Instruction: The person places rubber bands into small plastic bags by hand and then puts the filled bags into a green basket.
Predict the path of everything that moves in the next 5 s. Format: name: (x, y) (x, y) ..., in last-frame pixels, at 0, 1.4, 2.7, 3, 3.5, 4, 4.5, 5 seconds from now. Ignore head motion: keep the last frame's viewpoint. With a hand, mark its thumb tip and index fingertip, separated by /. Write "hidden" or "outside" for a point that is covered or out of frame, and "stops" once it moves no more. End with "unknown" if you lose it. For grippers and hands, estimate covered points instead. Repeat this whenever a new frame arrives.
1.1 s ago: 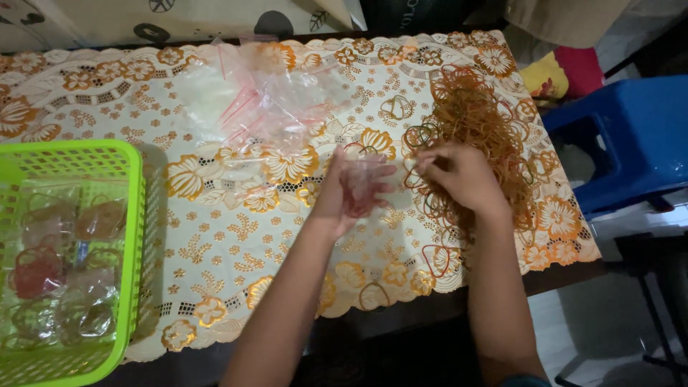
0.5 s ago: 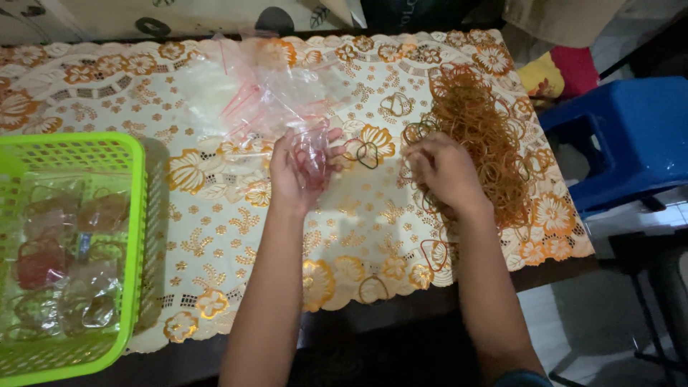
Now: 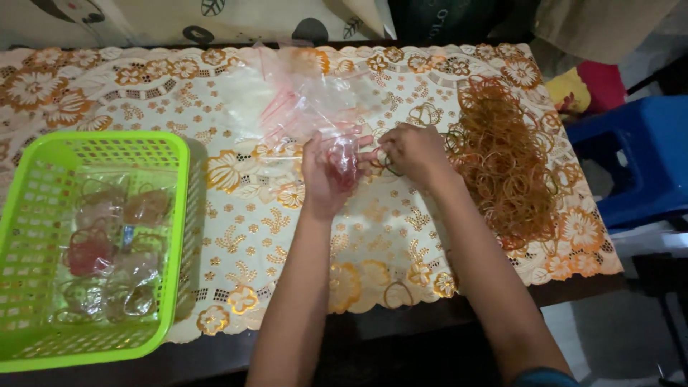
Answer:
small clear plastic bag of red rubber bands: (342, 161) (359, 182) (387, 197) (388, 209) (387, 210) (395, 188) stops
single red rubber band: (378, 156) (395, 185) hidden hidden hidden hidden hidden hidden
left hand: (314, 134)/(361, 132) (331, 140)/(388, 147) (398, 172)/(406, 189) (404, 186)/(416, 192) (404, 192)/(414, 192) (408, 175)/(419, 170) (402, 177)/(410, 168) (408, 167)/(413, 180)
right hand: (385, 151)/(379, 150) (408, 181)/(397, 184) (408, 173)/(401, 198) (390, 206)/(390, 215) (391, 201)/(385, 213) (409, 173)/(399, 170) (405, 190)/(392, 189) (414, 179)/(402, 174)

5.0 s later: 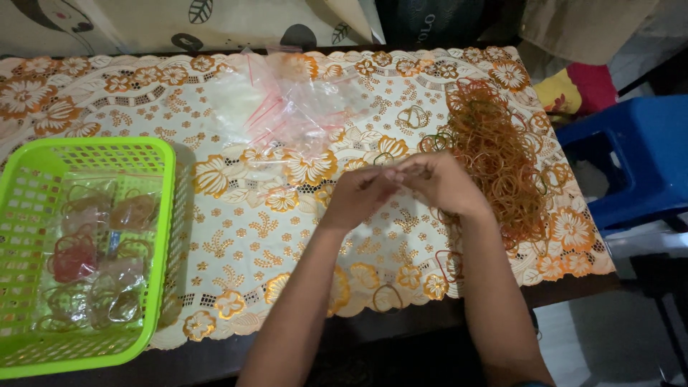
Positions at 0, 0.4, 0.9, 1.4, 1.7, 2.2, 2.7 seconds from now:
small clear plastic bag of red rubber bands: (383, 187) (377, 178) (371, 180) (369, 182) (367, 182) stops
left hand: (395, 170)/(400, 183) (386, 167)/(387, 167) (382, 166)/(381, 166) (381, 171)/(380, 167) (382, 172)/(383, 170) (377, 172)/(381, 170) (377, 168)/(368, 188)
right hand: (401, 182)/(389, 178) (397, 170)/(395, 160) (387, 169)/(388, 164) (395, 173)/(391, 168) (388, 170)/(384, 164) (389, 173)/(386, 167) (385, 170)/(382, 171)

